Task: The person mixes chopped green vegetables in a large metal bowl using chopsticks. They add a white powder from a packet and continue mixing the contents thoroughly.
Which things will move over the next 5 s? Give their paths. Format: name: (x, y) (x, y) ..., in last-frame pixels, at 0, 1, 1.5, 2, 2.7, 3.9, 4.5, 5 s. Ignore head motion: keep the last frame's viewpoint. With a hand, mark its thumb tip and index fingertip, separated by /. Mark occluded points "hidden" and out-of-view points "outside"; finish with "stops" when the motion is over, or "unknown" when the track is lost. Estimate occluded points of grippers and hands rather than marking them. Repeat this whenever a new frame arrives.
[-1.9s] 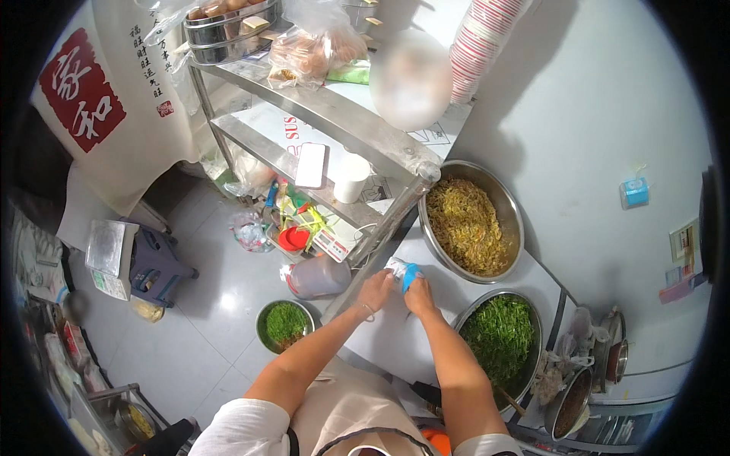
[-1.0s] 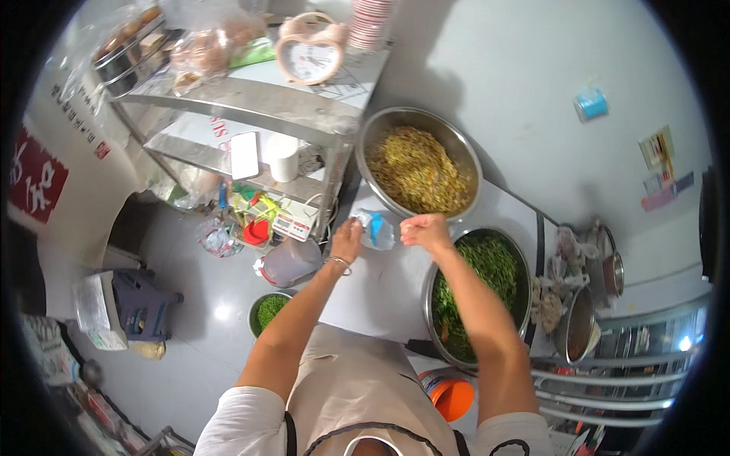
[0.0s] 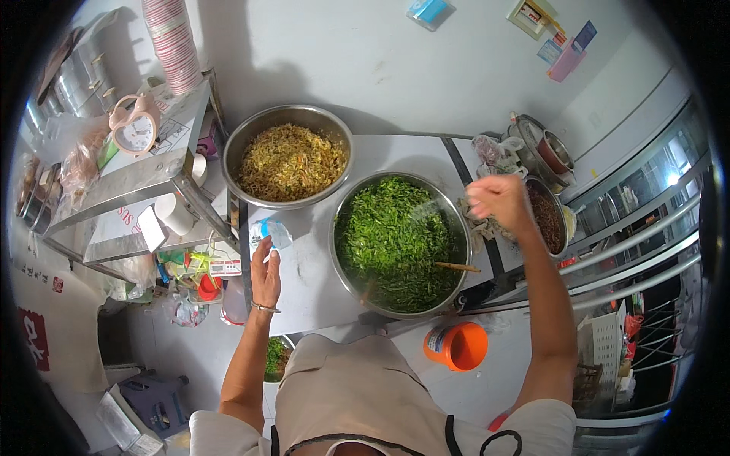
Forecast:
pair of light bamboo chopsticks: (457, 267) (448, 274) (485, 236) (453, 220) (452, 206) (439, 194) (448, 208) (449, 199)
brown wooden mixing sticks: (367, 292) (366, 248) (365, 225) hidden hidden (367, 202) (360, 203) (361, 211)
left hand: (275, 253)/(269, 238) (364, 293)/(356, 295) (346, 249)/(341, 249) (339, 238)/(333, 239) (350, 235)/(344, 231) (357, 218)/(351, 219) (351, 222)/(344, 220) (356, 216)/(348, 216)
right hand: (470, 191)/(466, 189) (448, 281)/(449, 273) (497, 231)/(492, 235) (455, 214)/(448, 218) (456, 204)/(450, 206) (448, 190)/(440, 195) (454, 200)/(448, 207) (455, 195)/(447, 199)

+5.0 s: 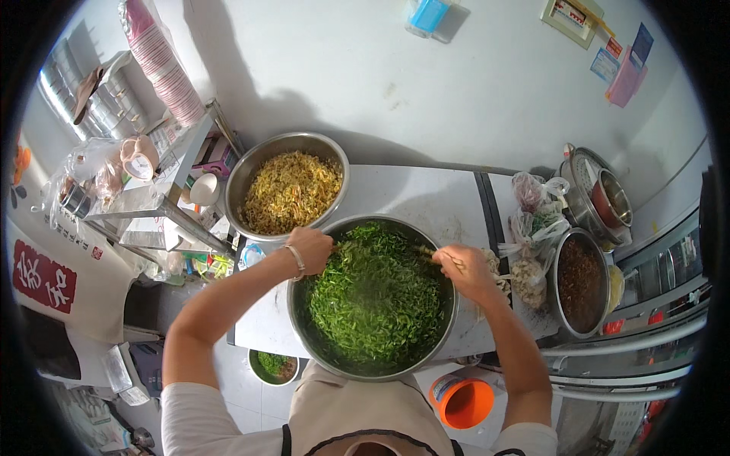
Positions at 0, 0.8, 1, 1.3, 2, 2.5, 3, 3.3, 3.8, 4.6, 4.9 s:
pair of light bamboo chopsticks: (439, 256) (441, 273) (427, 263) (434, 263) (433, 277) (443, 273) (428, 279) (399, 293) (384, 294) (414, 289) (414, 290)
brown wooden mixing sticks: (336, 254) (339, 266) (339, 269) (332, 254) (325, 247) (319, 267) (335, 264) (352, 271) (339, 264) (327, 255) (309, 231)
left hand: (324, 260)/(319, 258) (317, 273)/(312, 268) (333, 266)/(324, 267) (321, 263)/(311, 262) (293, 265)/(295, 257) (311, 278)/(306, 278) (315, 277)/(321, 269) (328, 286)/(332, 279) (324, 270)/(324, 274) (297, 278)/(298, 269) (282, 261)/(282, 249)
right hand: (441, 255)/(435, 257) (441, 262)/(432, 268) (429, 253)/(418, 259) (445, 260)/(436, 265) (450, 272)/(441, 276) (446, 262)/(440, 268) (437, 283)/(431, 284) (425, 316)/(419, 313) (405, 328)/(401, 323) (434, 309)/(429, 306) (435, 312)/(431, 310)

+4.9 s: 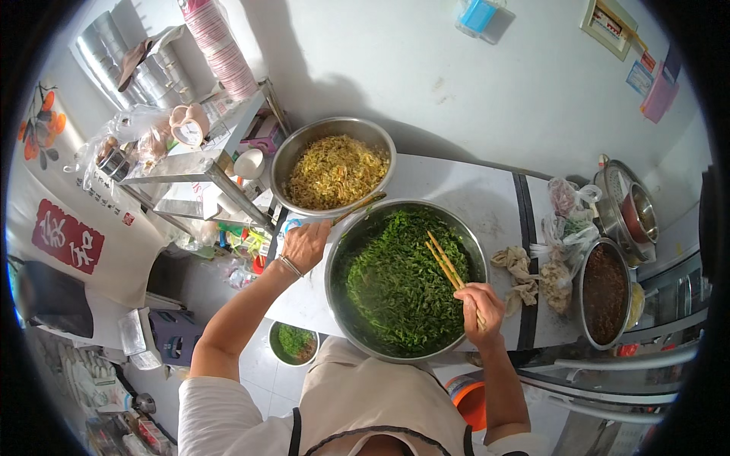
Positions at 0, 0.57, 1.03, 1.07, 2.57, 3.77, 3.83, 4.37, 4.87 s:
pair of light bamboo chopsticks: (451, 271) (453, 274) (480, 260) (482, 258) (456, 249) (485, 283) (479, 289) (463, 272) (462, 297)
brown wooden mixing sticks: (355, 209) (353, 237) (353, 234) (354, 232) (365, 268) hidden hidden (369, 266) (361, 276)
left hand: (325, 235)/(327, 223) (318, 257)/(321, 249) (329, 262)/(328, 257) (334, 259)/(333, 255) (368, 251)/(358, 250) (336, 258)/(332, 255) (332, 265)/(329, 263) (364, 266)/(351, 268) (359, 293)/(352, 291)
right hand: (469, 294)/(464, 292) (472, 296)/(467, 294) (494, 268)/(490, 264) (491, 263)/(487, 260) (458, 238)/(449, 245) (487, 271)/(486, 277) (485, 279)/(482, 288) (463, 264)/(456, 270) (469, 284)/(459, 289)

